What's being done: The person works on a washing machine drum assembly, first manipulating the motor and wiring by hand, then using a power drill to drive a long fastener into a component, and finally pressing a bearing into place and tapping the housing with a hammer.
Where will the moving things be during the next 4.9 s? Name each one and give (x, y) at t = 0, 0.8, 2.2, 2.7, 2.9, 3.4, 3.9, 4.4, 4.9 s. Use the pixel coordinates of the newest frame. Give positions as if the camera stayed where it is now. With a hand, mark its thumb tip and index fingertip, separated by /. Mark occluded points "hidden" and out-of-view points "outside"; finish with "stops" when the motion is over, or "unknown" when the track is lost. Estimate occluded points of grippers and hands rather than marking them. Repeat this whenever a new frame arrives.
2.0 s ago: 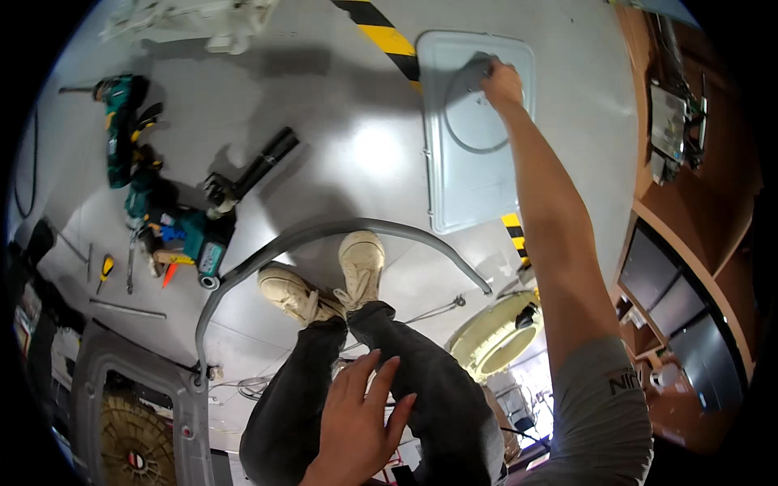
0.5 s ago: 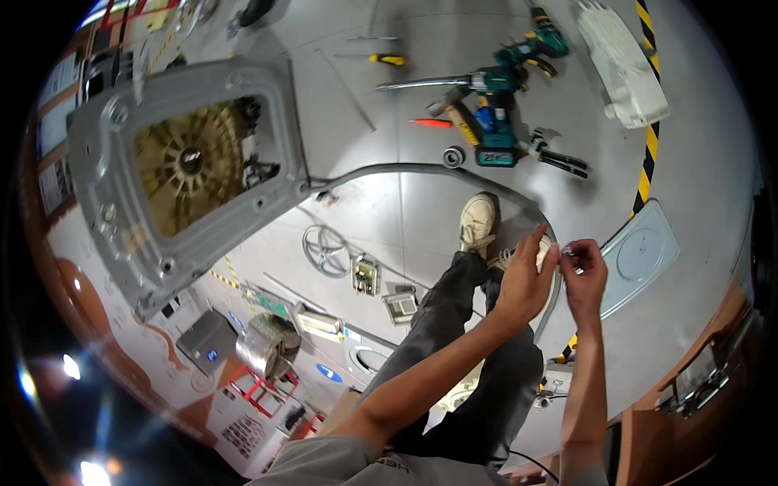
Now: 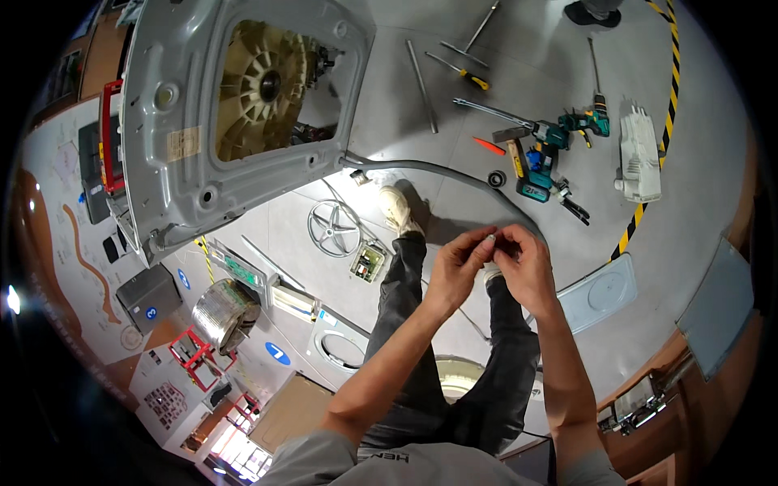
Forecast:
silver bolt with washer: (496, 236) hidden (320, 87) stops
left hand: (491, 243)/(495, 228) (362, 161)/(370, 160) (393, 172)/(390, 161) stops
right hand: (492, 251)/(498, 240) (368, 111)/(375, 112) (323, 89)/(326, 88) (322, 84)/(323, 91) (321, 86)/(321, 91) (320, 88)/(321, 95) (319, 85)/(321, 93) (318, 87)/(320, 96) (321, 84)/(322, 90)

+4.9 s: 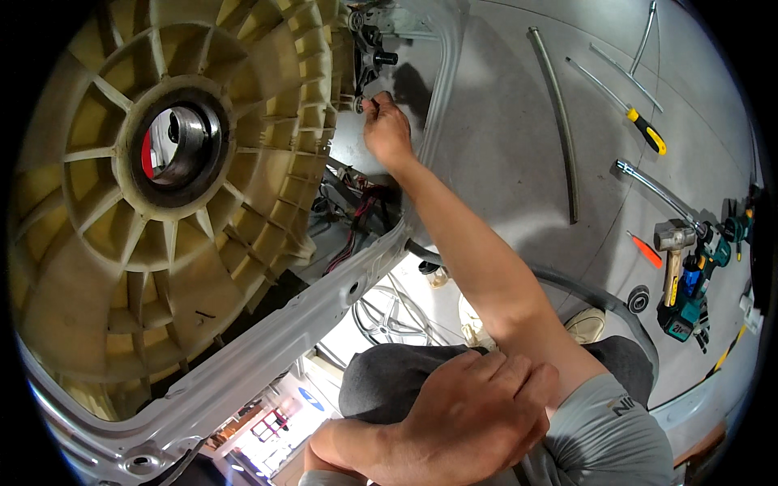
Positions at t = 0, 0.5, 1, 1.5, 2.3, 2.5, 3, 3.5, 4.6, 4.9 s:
silver bolt with washer: hidden hidden hidden hidden hidden hidden (385, 201) (374, 52) (367, 18) (364, 18)
left hand: (529, 419)/(531, 402) (532, 417)/(531, 392) (528, 417)/(531, 402) (538, 416)/(537, 400) (546, 406)/(553, 369) (536, 321)/(541, 286) (331, 194)/(353, 181) (500, 251)/(504, 216) (488, 256)/(489, 222) (485, 259)/(484, 223)
right hand: (367, 97)/(371, 109) (372, 92)/(375, 110) (367, 100)/(375, 106) (372, 94)/(376, 107) (379, 93)/(378, 111) (394, 75)/(396, 102) (382, 222)/(387, 179) (385, 54)/(386, 53) (368, 12)/(380, 31) (372, 14)/(383, 35)

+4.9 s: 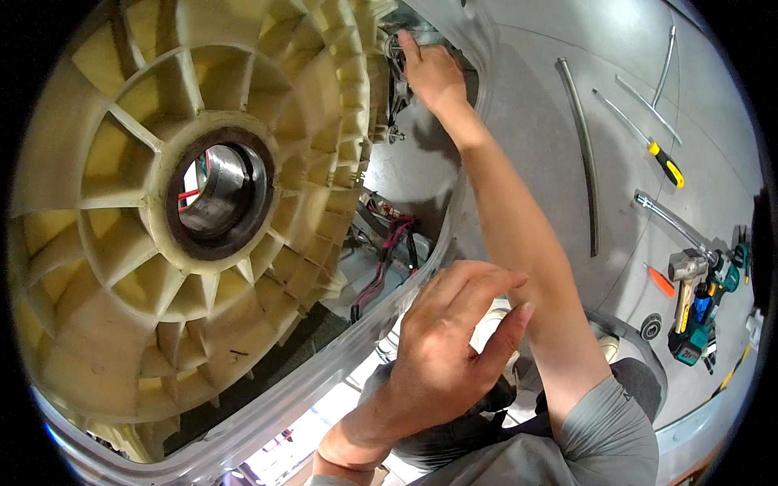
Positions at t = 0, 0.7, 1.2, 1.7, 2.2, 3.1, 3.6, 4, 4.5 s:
silver bolt with washer: (394, 44) (392, 47) (386, 41) (380, 47) (377, 45) (389, 45) stops
left hand: (517, 308)/(520, 277) (520, 315)/(521, 286) (521, 317)/(523, 285) (512, 325)/(511, 296) (523, 334)/(525, 303) (526, 342)/(531, 312) (527, 348)/(536, 318) (525, 356)/(536, 327) (523, 358)/(535, 328)
right hand: (403, 40)/(412, 61) (400, 42)/(412, 55) (397, 36)/(409, 45) (387, 36)/(396, 38) (384, 37)/(394, 46) (393, 33)/(400, 43) (393, 32)/(397, 42) (391, 35)/(395, 51) (389, 38)/(395, 48)

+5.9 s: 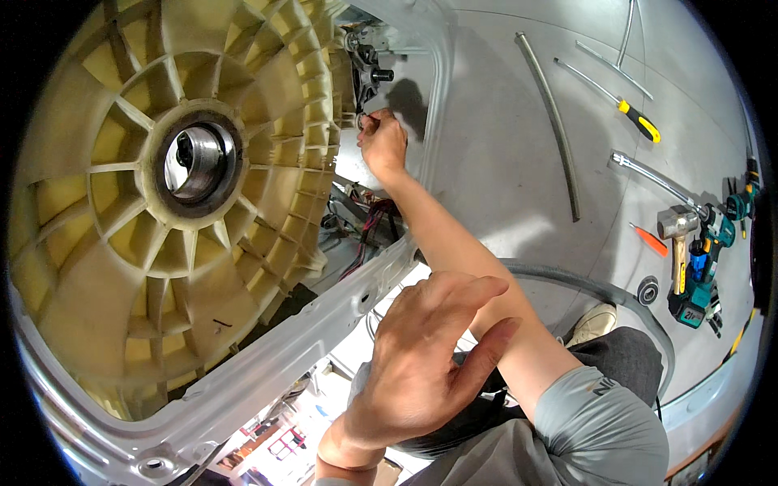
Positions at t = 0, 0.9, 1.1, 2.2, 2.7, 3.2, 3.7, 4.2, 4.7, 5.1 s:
left hand: (493, 323)/(497, 285) (498, 350)/(499, 316) (497, 355)/(499, 320) (504, 366)/(502, 328) (508, 365)/(506, 327) (507, 362)/(509, 323) stops

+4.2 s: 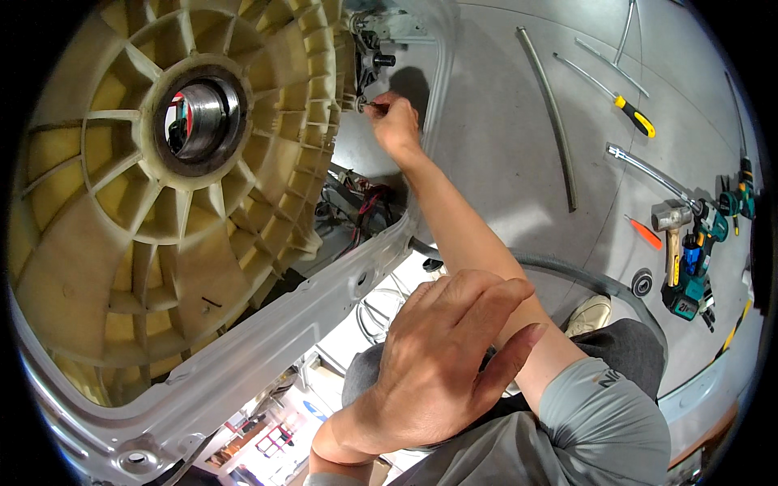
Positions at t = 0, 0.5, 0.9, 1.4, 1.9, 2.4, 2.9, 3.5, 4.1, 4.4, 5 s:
teal cordless drill with long socket bit: (740, 200) (740, 200) (740, 200) (740, 200) (740, 200) (740, 200) (740, 200) (740, 200) (746, 208) hidden (636, 328)
silver bolt with washer: (365, 103) (362, 105) (363, 105) (358, 102) (363, 96) (342, 106) (360, 109) stops
right hand: (366, 106)/(377, 104) (368, 101)/(373, 110) (369, 95)/(370, 110) (358, 97)/(357, 121) (350, 100)/(351, 114) (343, 101)/(349, 111) (339, 155)/(349, 172) (735, 178)/(733, 190) (739, 191)/(738, 192) (752, 240)/(749, 232) (655, 297)/(644, 259)

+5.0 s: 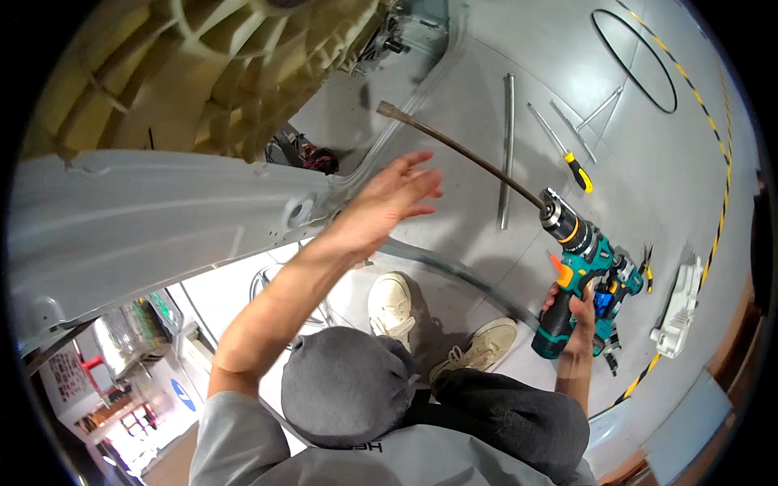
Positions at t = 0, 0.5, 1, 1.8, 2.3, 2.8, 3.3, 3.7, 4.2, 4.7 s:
teal cordless drill with long socket bit: (580, 267) (577, 258) (548, 189) (519, 175) (521, 179) (531, 183) (532, 177) (529, 179) (535, 179) (534, 185)
left hand: (436, 166)/(437, 164) (446, 121)/(469, 135) (398, 78)/(412, 87) (394, 77)/(403, 87) (392, 79)/(399, 88) (385, 77)/(395, 86) (385, 77)/(394, 89) (392, 81)/(394, 88) (389, 82)/(391, 86) (384, 80)/(392, 87)
right hand: (576, 302)/(566, 274) (590, 285)/(561, 277) (530, 227)/(531, 200) (526, 200)/(510, 197) (520, 197)/(502, 206) (531, 198)/(502, 193) (517, 204)/(508, 192) (520, 200)/(509, 196) (513, 206)/(507, 191) (508, 208)/(506, 196)

